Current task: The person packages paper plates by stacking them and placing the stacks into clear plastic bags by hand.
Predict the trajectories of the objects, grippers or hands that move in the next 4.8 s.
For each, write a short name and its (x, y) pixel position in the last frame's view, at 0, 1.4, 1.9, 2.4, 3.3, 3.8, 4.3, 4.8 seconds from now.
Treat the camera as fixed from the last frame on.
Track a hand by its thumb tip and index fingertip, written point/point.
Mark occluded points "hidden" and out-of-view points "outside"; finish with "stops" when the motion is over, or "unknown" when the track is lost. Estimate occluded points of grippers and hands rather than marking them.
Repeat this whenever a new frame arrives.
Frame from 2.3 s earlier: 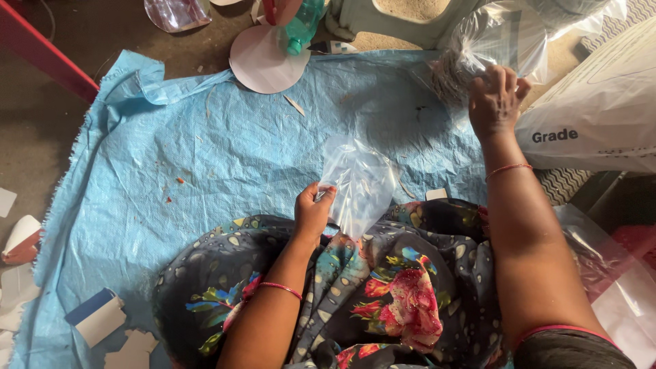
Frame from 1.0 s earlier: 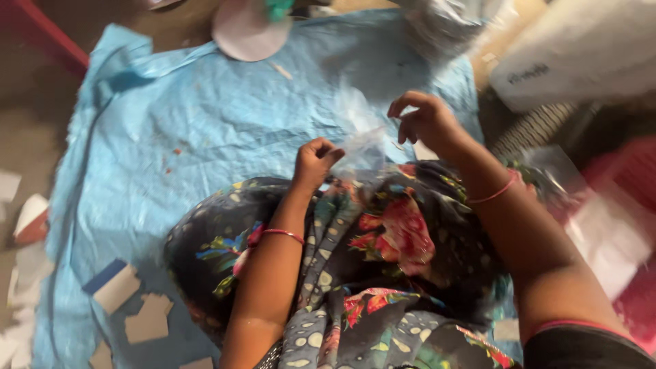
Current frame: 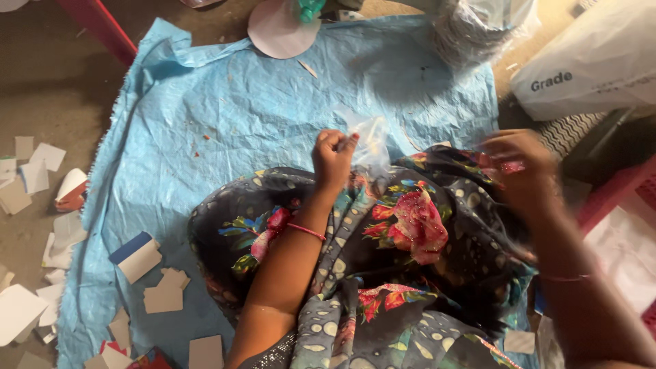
empty clear plastic bag: (366, 144) (353, 140) (364, 126) (364, 120) (361, 124) (361, 121) (354, 117) (351, 109)
left hand: (357, 137)/(345, 144) (347, 164)/(341, 151) (361, 152)/(357, 140) (363, 149)/(361, 137) (359, 137)/(347, 109) (363, 135)/(351, 110) (355, 135)/(348, 106) (362, 137)/(359, 103)
right hand: (485, 165)/(487, 148) (389, 156)/(379, 143) (398, 130)/(391, 99) (396, 139)/(385, 107) (395, 151)/(381, 122) (388, 146)/(379, 118) (391, 132)/(390, 113) (378, 129)/(373, 126)

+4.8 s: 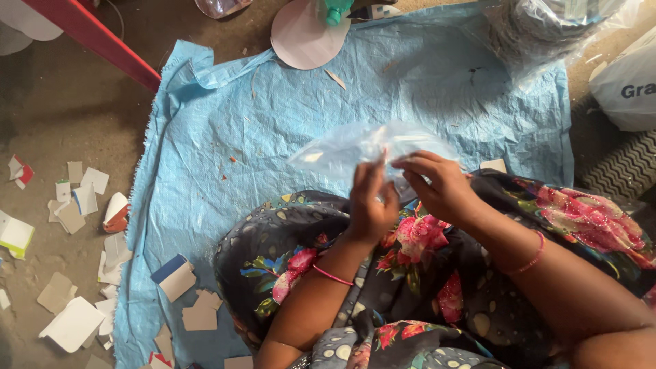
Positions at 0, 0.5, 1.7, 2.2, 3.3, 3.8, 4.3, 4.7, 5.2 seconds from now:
empty clear plastic bag: (374, 152) (450, 130) (467, 149) (490, 140) (454, 165) (453, 166) (366, 129) (362, 121) (378, 135)
left hand: (388, 183)/(382, 149) (432, 218)/(449, 199) (441, 221)/(439, 218) (402, 177)/(400, 176) (371, 161)/(356, 134) (376, 166)/(361, 146) (291, 146)/(290, 145) (290, 149)/(291, 149) (326, 145)/(324, 140)
right hand: (408, 174)/(401, 169) (433, 141)/(497, 83) (519, 117)/(428, 97) (574, 101)/(464, 72) (478, 121)/(400, 134) (466, 122)/(389, 147) (439, 127)/(393, 149) (509, 92)/(428, 107) (449, 104)/(426, 113)

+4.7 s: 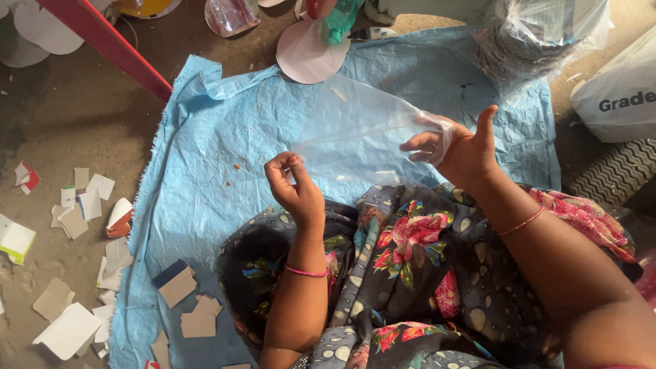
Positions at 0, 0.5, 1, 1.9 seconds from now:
empty clear plastic bag: (361, 133) (376, 147) stops
left hand: (294, 158)/(294, 159) (327, 156)/(325, 151) (323, 154)/(319, 151) (323, 148)/(320, 148)
right hand: (494, 108)/(422, 122) (441, 120)/(420, 128) (422, 131)/(416, 135) (418, 132)/(409, 133)

